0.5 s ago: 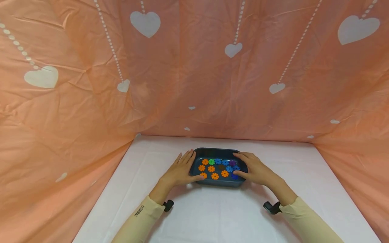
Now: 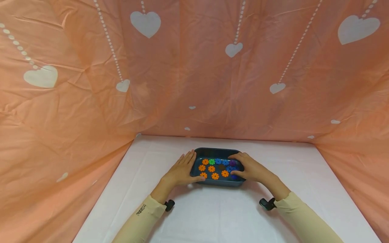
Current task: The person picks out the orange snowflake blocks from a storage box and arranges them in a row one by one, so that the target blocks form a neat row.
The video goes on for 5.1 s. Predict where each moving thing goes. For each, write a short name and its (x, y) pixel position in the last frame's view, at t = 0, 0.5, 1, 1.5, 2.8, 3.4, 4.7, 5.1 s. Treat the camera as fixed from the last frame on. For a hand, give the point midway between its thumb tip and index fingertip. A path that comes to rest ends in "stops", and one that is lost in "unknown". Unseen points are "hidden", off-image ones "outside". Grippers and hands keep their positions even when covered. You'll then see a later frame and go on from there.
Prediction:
orange snowflake block: (225, 173) (225, 173) (225, 173) (224, 174) (225, 173) (224, 168) (249, 158) (258, 162)
right hand: (228, 166) (224, 170) (221, 173) (222, 175) (223, 173) (223, 170) (248, 161) (256, 164)

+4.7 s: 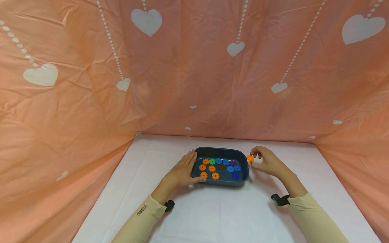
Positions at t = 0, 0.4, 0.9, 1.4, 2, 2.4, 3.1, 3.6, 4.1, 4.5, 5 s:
orange snowflake block: (250, 158) (259, 162) (258, 167) stops
right hand: (249, 161) (257, 164) (257, 170) (256, 171) (256, 171) (256, 165) (244, 158) (231, 161) (222, 167) (218, 172) (214, 175)

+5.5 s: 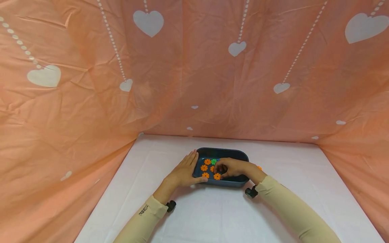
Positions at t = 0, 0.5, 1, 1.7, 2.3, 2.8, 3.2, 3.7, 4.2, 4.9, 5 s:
orange snowflake block: (217, 176) (218, 176) (218, 175) (220, 170) (231, 163) (242, 160) (253, 159) (262, 163) (265, 167) stops
right hand: (215, 177) (215, 176) (217, 176) (218, 170) (230, 164) (241, 161) (252, 162) (262, 165) (265, 170) stops

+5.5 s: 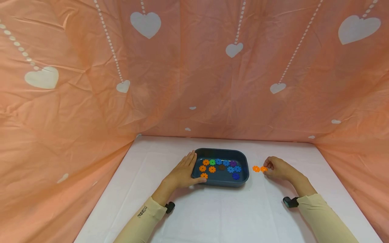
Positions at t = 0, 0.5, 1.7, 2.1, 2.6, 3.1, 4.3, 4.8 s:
right hand: (263, 172) (261, 167) (226, 164) (218, 166) (210, 171) (205, 174) (203, 176) (203, 176)

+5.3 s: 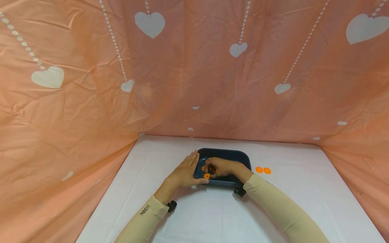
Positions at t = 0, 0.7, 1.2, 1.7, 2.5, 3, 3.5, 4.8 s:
orange snowflake block: (207, 176) (207, 176) (208, 175) (213, 169) (233, 164) (251, 162) (269, 164) (275, 171)
right hand: (206, 176) (205, 176) (206, 175) (211, 170) (232, 166) (250, 164) (269, 167) (274, 174)

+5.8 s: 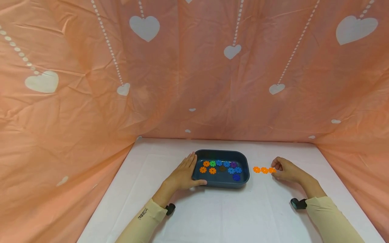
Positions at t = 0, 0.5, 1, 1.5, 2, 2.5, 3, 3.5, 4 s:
right hand: (270, 172) (265, 163) (248, 160) (231, 163) (218, 167) (212, 170) stops

